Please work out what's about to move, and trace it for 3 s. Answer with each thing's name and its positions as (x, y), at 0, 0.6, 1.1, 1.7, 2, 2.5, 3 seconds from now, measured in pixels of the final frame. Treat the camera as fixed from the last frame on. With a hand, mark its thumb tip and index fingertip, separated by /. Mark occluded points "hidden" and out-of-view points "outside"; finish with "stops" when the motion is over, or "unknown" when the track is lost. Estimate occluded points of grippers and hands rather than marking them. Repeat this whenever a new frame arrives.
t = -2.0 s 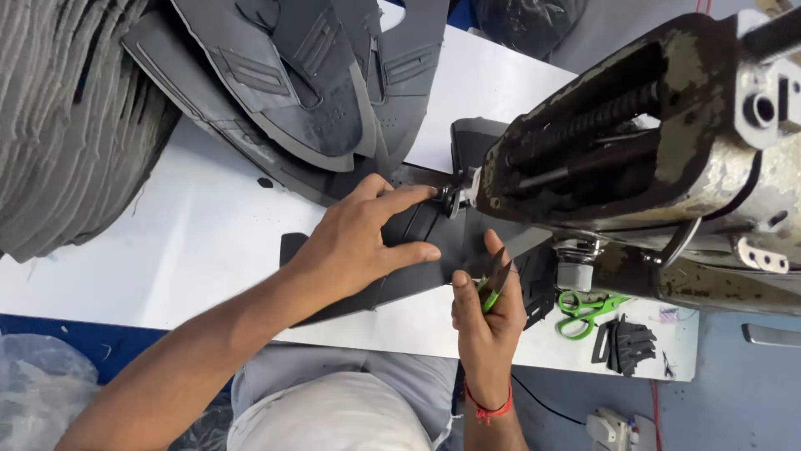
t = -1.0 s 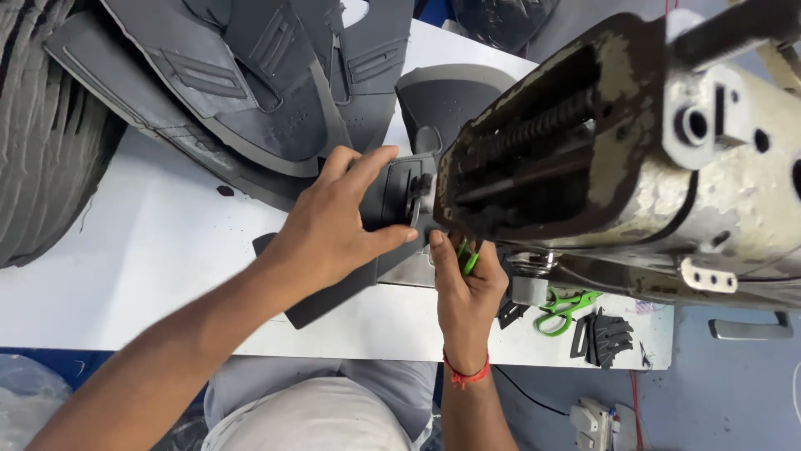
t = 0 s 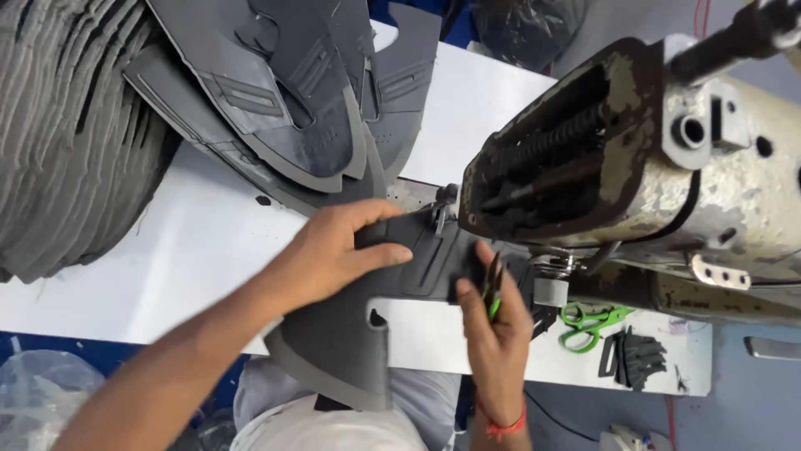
green-handled thread snips: (493, 288) (494, 279) (498, 262) (513, 277) (521, 285) (461, 326) (490, 289)
dark grey shoe upper: (382, 282) (390, 280) (404, 257) (386, 228) (395, 221) (397, 254) (394, 248)
left hand: (407, 256)/(402, 225) (407, 245)/(402, 204) (420, 203)/(419, 164) (434, 142)/(484, 124) (425, 274)/(413, 234) (397, 249)/(392, 214) (397, 267)/(402, 199)
right hand: (461, 285)/(481, 247) (466, 270)/(481, 239) (475, 244)/(475, 238) (519, 238)/(526, 223) (499, 272)/(515, 254) (429, 319)/(446, 286) (463, 280)/(475, 255)

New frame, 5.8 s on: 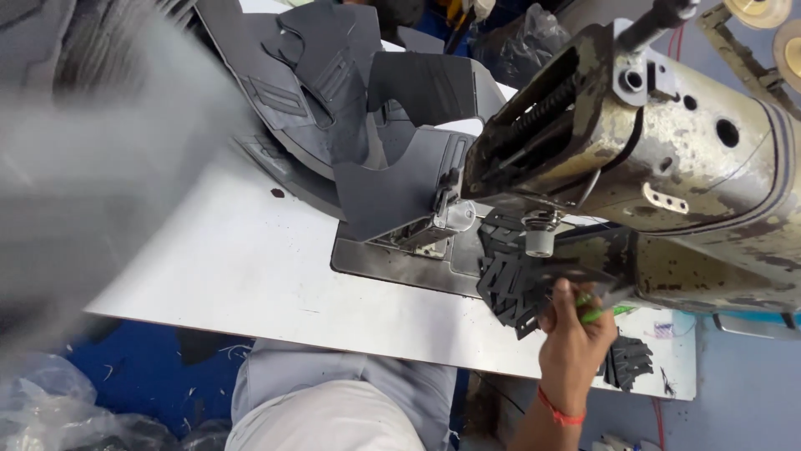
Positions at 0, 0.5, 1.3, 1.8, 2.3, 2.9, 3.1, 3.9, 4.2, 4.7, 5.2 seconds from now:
green-handled thread snips: (598, 306) (673, 389) (469, 359) (509, 352) (466, 356) (479, 313) (481, 297) (489, 262) (487, 251) (492, 237) (469, 312)
dark grey shoe upper: (100, 188) (429, 327) (413, 349) (415, 344) (414, 345) (415, 298) (414, 284) (420, 259) (420, 246) (424, 232) (431, 211)
small black slotted patch: (578, 278) (633, 329) (424, 327) (421, 322) (423, 326) (429, 284) (430, 269) (436, 239) (437, 213) (445, 196) (432, 170)
left hand: (104, 376)/(107, 332) (425, 324)/(415, 299) (409, 319)/(421, 287) (416, 320)/(423, 303) (420, 321)/(426, 295) (439, 254)/(434, 247) (440, 238)/(432, 236) (448, 207)/(446, 201) (451, 224)/(438, 172) (453, 210)/(447, 154) (432, 198)/(430, 159)
right hand: (566, 284)/(569, 290) (626, 355)/(651, 345) (434, 354)/(442, 335) (483, 336)/(479, 321) (437, 349)/(434, 328) (442, 308)/(446, 281) (441, 292)/(447, 267) (451, 257)/(452, 239) (452, 247)/(462, 238) (457, 229)/(475, 220) (514, 233)/(532, 223)

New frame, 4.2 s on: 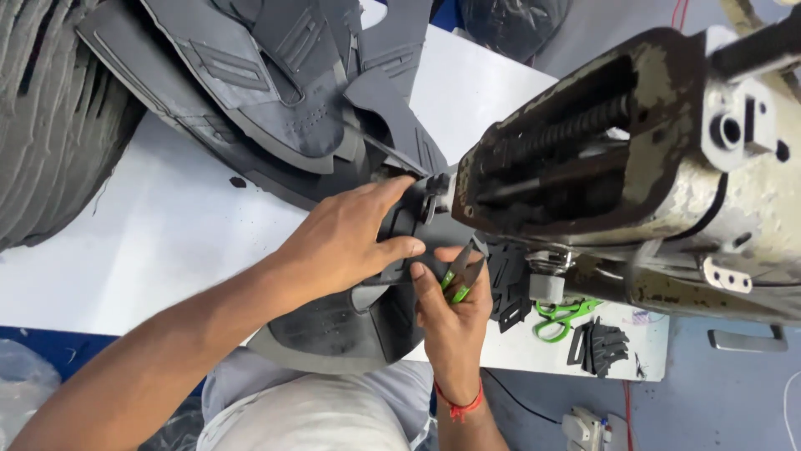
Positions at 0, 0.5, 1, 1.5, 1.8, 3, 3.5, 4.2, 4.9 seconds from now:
green-handled thread snips: (461, 274) (467, 258) (438, 341) (413, 413) (376, 402) hidden (349, 332) (474, 294) (475, 256)
dark grey shoe upper: (386, 125) (386, 125) (386, 125) (386, 125) (386, 125) (262, 100) (279, 59) stops
dark grey shoe upper: (382, 269) (386, 252) (395, 225) (423, 218) (416, 219) (407, 244) (428, 258) (398, 260) (404, 211)
small black slotted patch: (403, 228) (413, 207) (397, 173) (406, 165) (405, 158) (371, 218) (386, 211) (401, 241) (415, 189)
left hand: (418, 247)/(405, 176) (422, 228)/(416, 153) (397, 212)/(396, 157) (407, 198)/(400, 137) (387, 180)/(373, 132) (279, 202)/(270, 171) (391, 152)/(389, 110) (410, 274)/(390, 209) (422, 232)/(403, 143)
right hand: (420, 268)/(433, 257) (427, 247)/(449, 236) (493, 253)/(515, 240) (376, 403)/(385, 394) (349, 407)/(357, 395) (309, 213)/(294, 240) (320, 327)/(331, 293) (443, 282)/(467, 245) (451, 234)/(451, 237)

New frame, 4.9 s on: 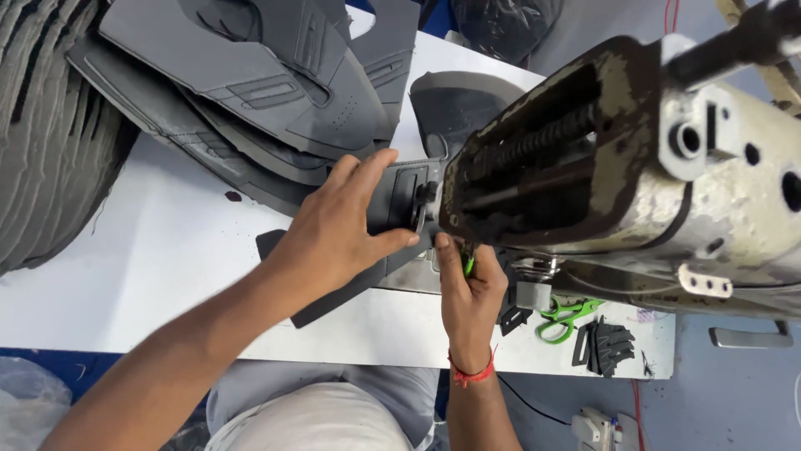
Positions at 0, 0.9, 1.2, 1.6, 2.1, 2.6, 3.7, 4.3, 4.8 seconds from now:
green-handled thread snips: (468, 261) (455, 309) (483, 286) (481, 278) (487, 258) hidden (445, 313) (482, 264) hidden
dark grey shoe upper: (394, 219) (384, 262) (380, 286) (385, 279) (386, 257) (355, 225) (382, 246) (381, 229) (397, 197)
small black slotted patch: (404, 197) (413, 257) (419, 263) (417, 254) (425, 211) hidden hidden hidden hidden
left hand: (412, 240)/(389, 152) (380, 255)/(371, 177) (396, 273)/(391, 213) (392, 259)/(385, 206) (403, 215)/(404, 162) (433, 174)/(476, 157) (392, 268)/(380, 192) (391, 236)/(392, 165) (400, 191)/(410, 124)
right hand: (443, 239)/(444, 242) (422, 300)/(445, 257) (450, 276)/(463, 243) (452, 268)/(462, 239) (459, 239)/(456, 241) (510, 237)/(509, 226) (418, 303)/(425, 276) (455, 244)/(456, 241) (495, 238)/(485, 259)

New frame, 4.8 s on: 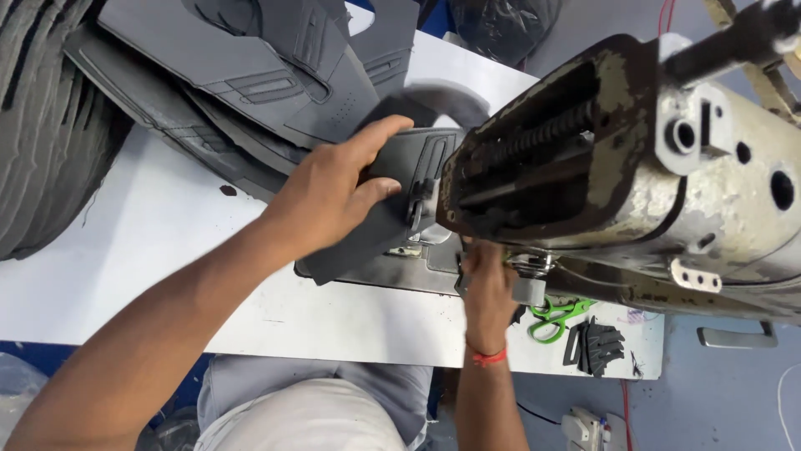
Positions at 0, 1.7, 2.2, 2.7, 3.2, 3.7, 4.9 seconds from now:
green-handled thread snips: hidden (545, 330) (525, 354) (541, 363) outside (462, 413) (469, 389)
dark grey shoe upper: (394, 194) (380, 225) stops
dark grey shoe upper: hidden outside (4, 194) (220, 324) (393, 428) (375, 398) (382, 386)
small black slotted patch: hidden (513, 298) (490, 321) (515, 347) (606, 392) (407, 370) (389, 365)
right hand: (490, 239)/(480, 260) (514, 317)/(525, 301) (490, 345)/(499, 325) (507, 348)/(507, 346) (593, 416)/(612, 403) (420, 401)/(433, 378) (445, 378)/(439, 356)

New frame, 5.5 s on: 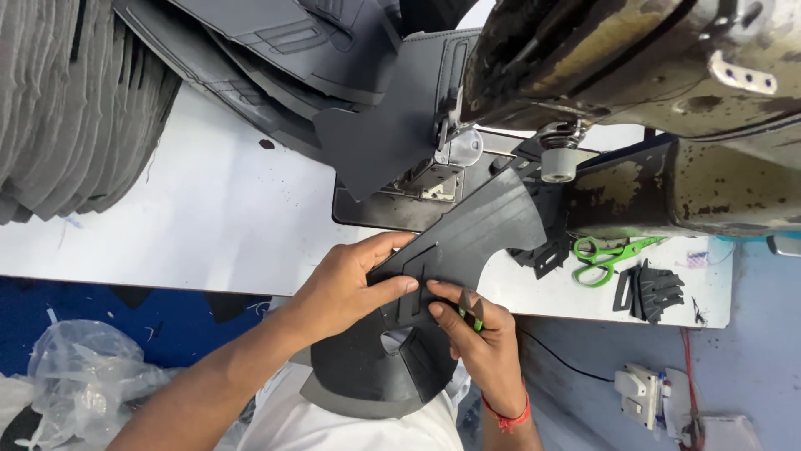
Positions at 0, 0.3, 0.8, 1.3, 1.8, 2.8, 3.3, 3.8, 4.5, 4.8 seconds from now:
green-handled thread snips: (471, 311) (472, 306) (471, 310) (480, 297) (478, 240) (490, 196) (493, 178) (490, 163) (445, 331) (443, 302)
dark grey shoe upper: (413, 307) (411, 304) (412, 306) (413, 292) (400, 236) (397, 211) (407, 188) (401, 162) (438, 146) (430, 146)
small black slotted patch: (419, 286) (419, 283) (420, 285) (425, 270) (419, 210) (426, 165) (433, 139) (429, 110) (417, 95) (410, 102)
left hand: (412, 284)/(418, 238) (412, 286)/(415, 237) (412, 286)/(417, 238) (429, 247)/(419, 223) (426, 175)/(422, 173) (438, 160)/(425, 121) (444, 141)/(438, 98) (423, 133)/(429, 77) (427, 128)/(379, 77) (405, 123)/(391, 110)
right hand: (435, 309)/(432, 287) (435, 305)/(433, 283) (434, 309)/(433, 285) (441, 296)/(441, 270) (436, 241)/(438, 215) (444, 195)/(460, 181) (450, 176)/(474, 158) (460, 153)/(475, 151) (412, 327)/(417, 320) (410, 301)/(414, 299)

